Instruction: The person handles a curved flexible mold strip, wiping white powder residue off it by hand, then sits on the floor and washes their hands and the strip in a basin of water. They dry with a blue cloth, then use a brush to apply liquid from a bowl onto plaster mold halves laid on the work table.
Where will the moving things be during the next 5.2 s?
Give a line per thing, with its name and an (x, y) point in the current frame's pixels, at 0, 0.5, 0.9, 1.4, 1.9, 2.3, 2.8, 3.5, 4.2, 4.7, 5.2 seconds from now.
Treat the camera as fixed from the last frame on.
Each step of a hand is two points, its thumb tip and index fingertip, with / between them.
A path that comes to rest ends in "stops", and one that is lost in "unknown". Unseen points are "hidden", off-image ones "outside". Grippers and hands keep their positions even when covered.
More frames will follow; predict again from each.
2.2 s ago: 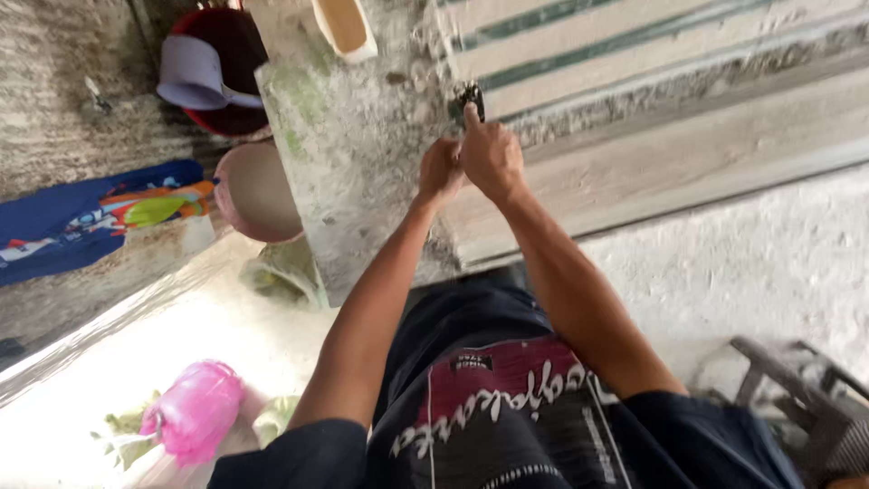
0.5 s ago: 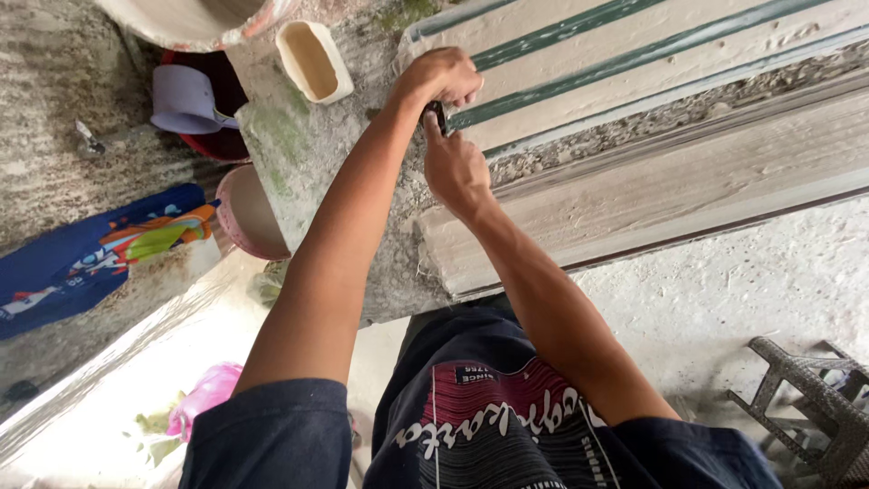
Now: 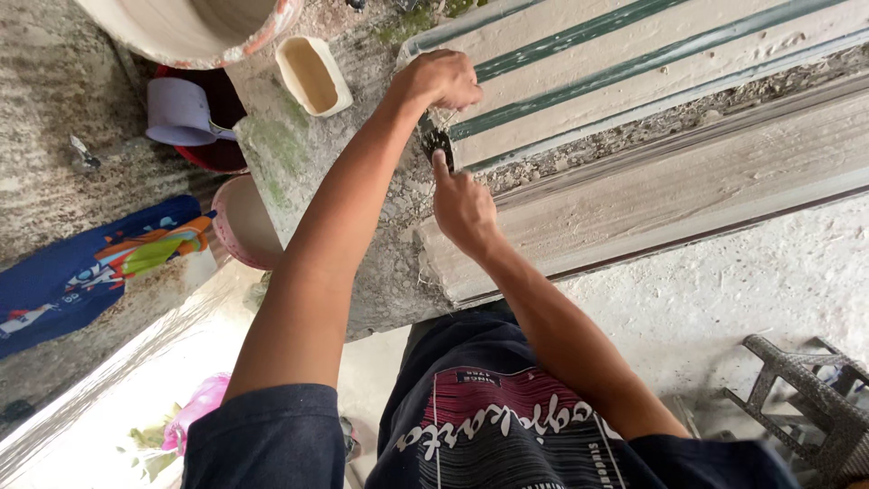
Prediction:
small black scraper: (440, 149) (439, 122) (436, 111) (435, 109) (424, 112) (423, 105) (423, 153) (475, 83) (443, 81) (453, 78) (440, 43)
left hand: (475, 98)/(468, 108) (477, 95)/(466, 108) (456, 12)/(437, 27) (408, 84)/(404, 98) (432, 53)/(430, 67) (453, 44)/(431, 66) (400, 46)/(405, 69) (432, 77)/(437, 45) (422, 66)/(414, 70) (419, 65)/(411, 68) (434, 86)/(435, 88)
right hand: (441, 167)/(437, 132) (437, 151)/(434, 122) (443, 134)/(437, 105) (438, 144)/(434, 110) (430, 147)/(425, 113) (427, 133)/(421, 101) (425, 175)/(422, 154) (473, 112)/(475, 78) (442, 110)/(440, 75) (453, 100)/(444, 71) (457, 68)/(442, 48)

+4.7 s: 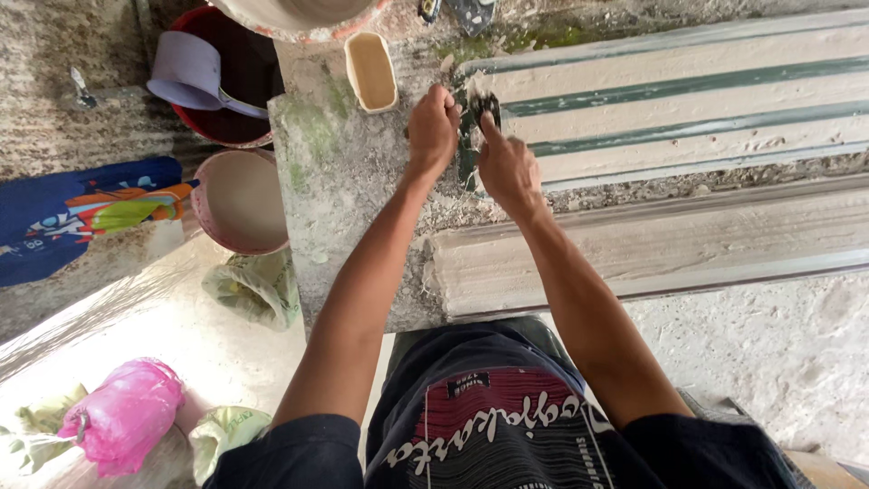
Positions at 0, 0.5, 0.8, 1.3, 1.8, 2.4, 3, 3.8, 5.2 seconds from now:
small black scraper: (486, 113) (481, 80) (474, 83) (475, 93) (511, 210) (465, 203) (451, 186) (453, 189) (449, 63)
left hand: (459, 94)/(451, 95) (467, 116)/(467, 118) (468, 116)/(471, 125) (463, 111)/(460, 118) (472, 197)/(451, 198) (496, 161)/(482, 158) (516, 137)/(507, 133) (411, 181)/(411, 173) (396, 187)/(396, 177)
right hand: (483, 132)/(479, 105) (492, 106)/(480, 84) (476, 104)/(472, 85) (479, 113)/(475, 94) (512, 235)/(512, 208) (464, 229)/(466, 196) (438, 206)/(434, 178) (442, 207)/(450, 169) (438, 80)/(438, 70)

